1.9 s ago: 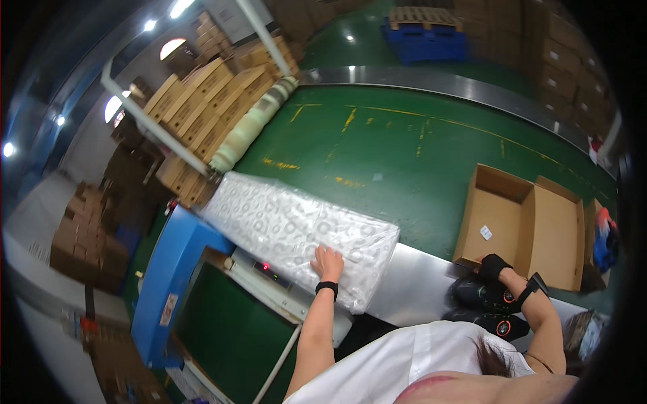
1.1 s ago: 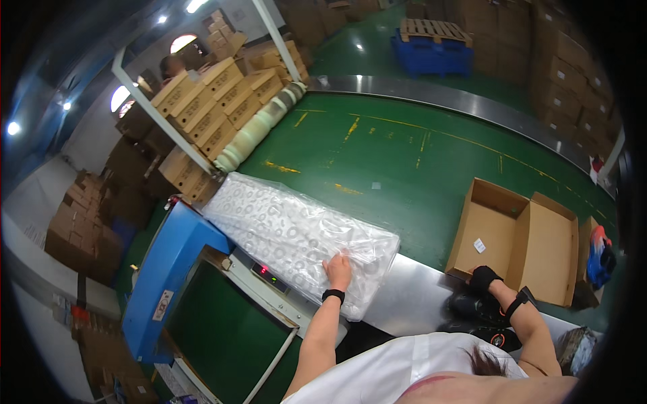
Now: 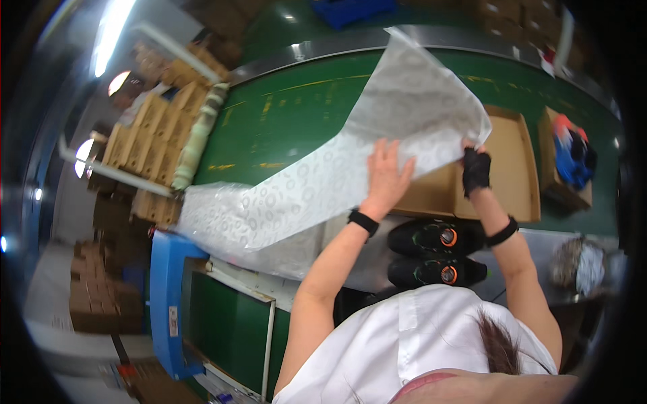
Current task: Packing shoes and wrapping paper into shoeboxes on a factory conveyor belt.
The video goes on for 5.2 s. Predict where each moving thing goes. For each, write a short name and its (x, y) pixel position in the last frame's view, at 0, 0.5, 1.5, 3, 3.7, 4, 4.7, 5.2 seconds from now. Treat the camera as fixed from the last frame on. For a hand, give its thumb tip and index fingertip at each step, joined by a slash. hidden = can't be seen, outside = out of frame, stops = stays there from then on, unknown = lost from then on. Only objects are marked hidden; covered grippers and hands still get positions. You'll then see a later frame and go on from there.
brown cardboard shoebox: (475, 172) (475, 172) (475, 172) (475, 172) (409, 155) (404, 158) (414, 190) (422, 179)
white patterned wrapping paper sheet: (369, 151) (464, 156) (426, 147) (406, 153) stops
black and green sneaker: (435, 238) (435, 238) (421, 205) hidden hidden hidden hidden hidden
black and green sneaker: (437, 273) (437, 273) (437, 273) (441, 234) (316, 243) (274, 246) (367, 196) (399, 194)
left hand: (409, 160)/(394, 144) (357, 175)/(346, 185) (350, 175)/(346, 178) (429, 253)/(432, 218) (328, 249)/(330, 241) (276, 246)/(290, 238) (365, 187)/(369, 193) (386, 190)/(384, 211)
right hand: (468, 141)/(468, 138) (567, 185)/(571, 187) (457, 218)/(461, 224) (504, 212)/(507, 208) (422, 180)/(421, 186) (422, 192)/(421, 196) (404, 258)/(406, 255) (438, 233)/(444, 228)

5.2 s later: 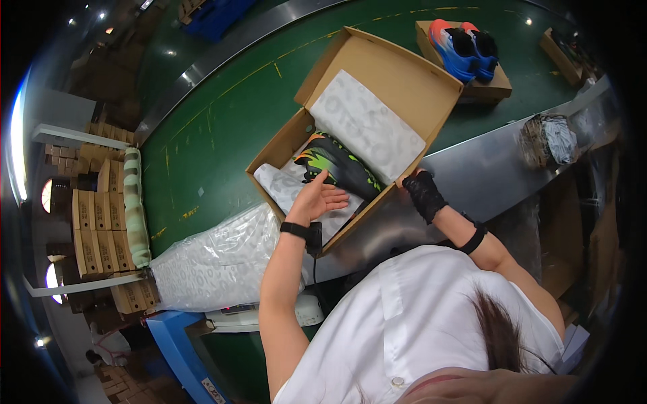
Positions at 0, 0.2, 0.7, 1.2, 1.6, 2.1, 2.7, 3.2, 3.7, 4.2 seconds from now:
brown cardboard shoebox: (354, 139) (345, 145) (345, 145) (345, 145) (345, 145) (332, 127) (329, 170) (336, 191) (336, 190) (321, 232)
white patterned wrapping paper sheet: (359, 131) (359, 131) (354, 128) (308, 181) (306, 183) (312, 173) hidden hidden hidden hidden
left hand: (324, 169)/(334, 189) (317, 173)/(325, 180) (315, 152)/(313, 155) (248, 168)/(250, 165) (323, 201)/(303, 188) (322, 184)/(300, 172) (301, 220)/(308, 218) (329, 251)/(335, 250) (323, 251)/(331, 247) (310, 296)/(314, 276)
right hand: (399, 182)/(401, 174) (432, 142)/(449, 116) (390, 117)/(394, 110) (307, 209)/(288, 188) (355, 207)/(355, 196) (392, 127)/(388, 109) (388, 198)/(364, 199) (399, 218)/(380, 222) (397, 221)/(378, 225) (387, 265)/(371, 270)

